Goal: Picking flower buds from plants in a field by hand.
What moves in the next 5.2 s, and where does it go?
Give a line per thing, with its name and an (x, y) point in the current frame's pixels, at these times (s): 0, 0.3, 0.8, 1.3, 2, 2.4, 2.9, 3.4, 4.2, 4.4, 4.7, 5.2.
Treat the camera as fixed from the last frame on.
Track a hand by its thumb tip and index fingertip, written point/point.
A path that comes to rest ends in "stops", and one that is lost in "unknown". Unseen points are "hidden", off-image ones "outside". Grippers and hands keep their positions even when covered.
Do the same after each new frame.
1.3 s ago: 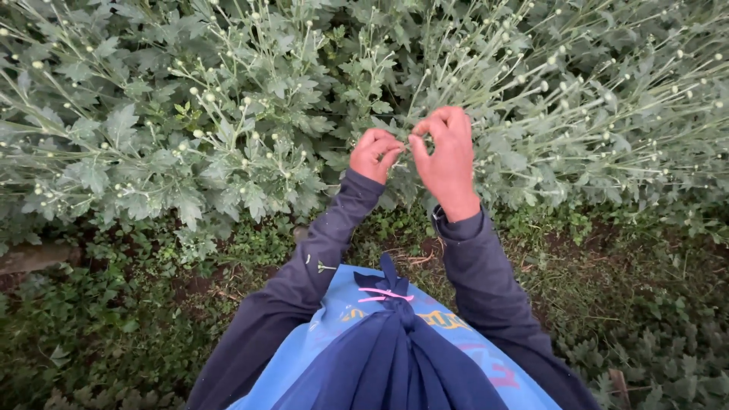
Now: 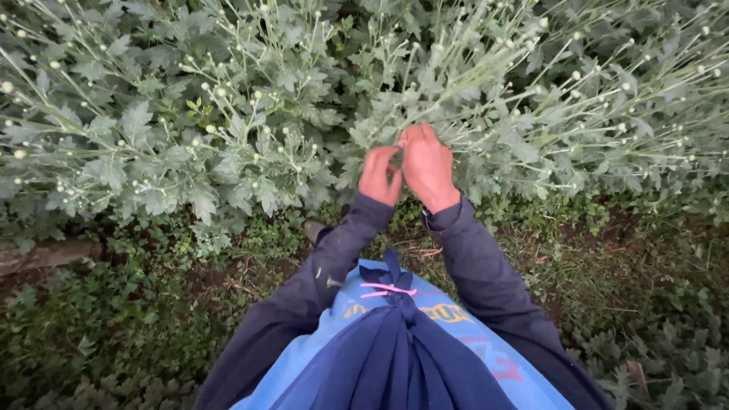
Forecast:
green flower stem with buds: (401, 139) (406, 143) (417, 148) (412, 152) (425, 164) (415, 165) (418, 169) (423, 156) (405, 150) (404, 154) stops
left hand: (394, 166)/(394, 153) (399, 155)/(394, 147) (405, 162)/(412, 148) (402, 160)/(408, 153) (417, 167)/(414, 164) (409, 169)/(404, 169) (416, 172)/(413, 170) (415, 157)/(411, 149) (401, 153)/(400, 158) (403, 156)/(401, 163) (400, 155)/(397, 163) (403, 154)/(402, 158)
right hand: (398, 145)/(406, 147) (364, 201)/(365, 197) (443, 171)/(443, 165) (418, 161)/(418, 161) (433, 167)/(438, 167) (437, 165)/(436, 158) (429, 175)/(430, 161) (435, 178)/(433, 180) (415, 154)/(409, 148) (413, 152)/(415, 149) (418, 158)/(417, 152) (416, 158)/(419, 166)

